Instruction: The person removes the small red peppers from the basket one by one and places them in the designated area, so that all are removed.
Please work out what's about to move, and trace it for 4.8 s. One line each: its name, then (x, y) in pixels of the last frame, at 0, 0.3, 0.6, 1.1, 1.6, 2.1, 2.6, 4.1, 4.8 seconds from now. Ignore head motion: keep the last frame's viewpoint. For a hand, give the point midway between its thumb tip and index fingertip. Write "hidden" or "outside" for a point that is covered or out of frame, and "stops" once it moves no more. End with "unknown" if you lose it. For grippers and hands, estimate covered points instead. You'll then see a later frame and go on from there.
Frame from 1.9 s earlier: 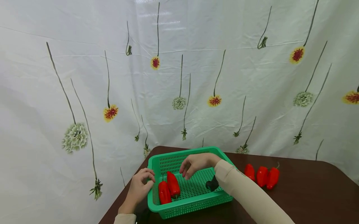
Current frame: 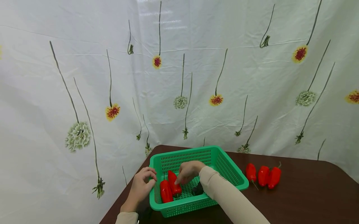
small red pepper: (174, 184) (174, 184) (174, 183) (174, 184) (174, 184) (174, 183) (174, 183) (168, 168) (171, 156)
right hand: (169, 183) (170, 183) (170, 186) (170, 188) (170, 187) (171, 187) (171, 187) (168, 175) (169, 165)

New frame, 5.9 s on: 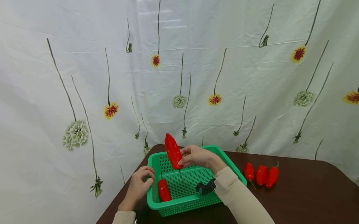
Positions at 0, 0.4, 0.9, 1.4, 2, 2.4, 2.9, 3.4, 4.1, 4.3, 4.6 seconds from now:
small red pepper: (173, 152) (178, 153) (189, 150) (197, 155) (200, 154) (205, 152) (216, 148) (228, 146) (241, 146) (242, 147) (243, 149)
right hand: (170, 160) (175, 162) (185, 159) (192, 164) (195, 163) (201, 161) (212, 158) (223, 154) (234, 154) (235, 155) (237, 156)

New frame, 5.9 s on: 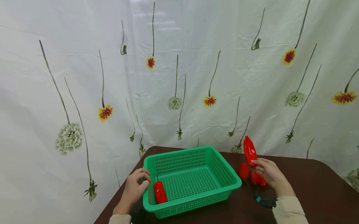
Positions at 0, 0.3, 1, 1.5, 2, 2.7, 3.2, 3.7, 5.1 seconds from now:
small red pepper: (250, 152) (252, 152) (262, 155) (268, 157) (276, 159) hidden hidden (281, 170) (275, 176)
right hand: (243, 160) (246, 160) (256, 162) (262, 163) (270, 166) unknown

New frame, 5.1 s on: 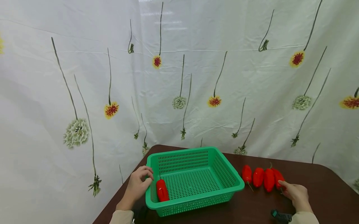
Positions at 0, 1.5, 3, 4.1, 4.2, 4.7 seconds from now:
right hand: (275, 183) (274, 172) (211, 156) (181, 163) (178, 164) (172, 167)

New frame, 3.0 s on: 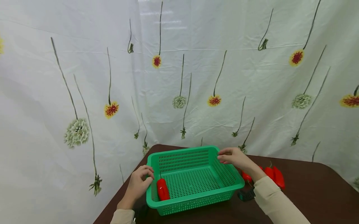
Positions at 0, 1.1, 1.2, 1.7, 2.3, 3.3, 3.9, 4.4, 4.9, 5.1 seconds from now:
right hand: (211, 155) (181, 162) (179, 163) (172, 167) (164, 171) (157, 177) (157, 182) (157, 186) (156, 184) (155, 181)

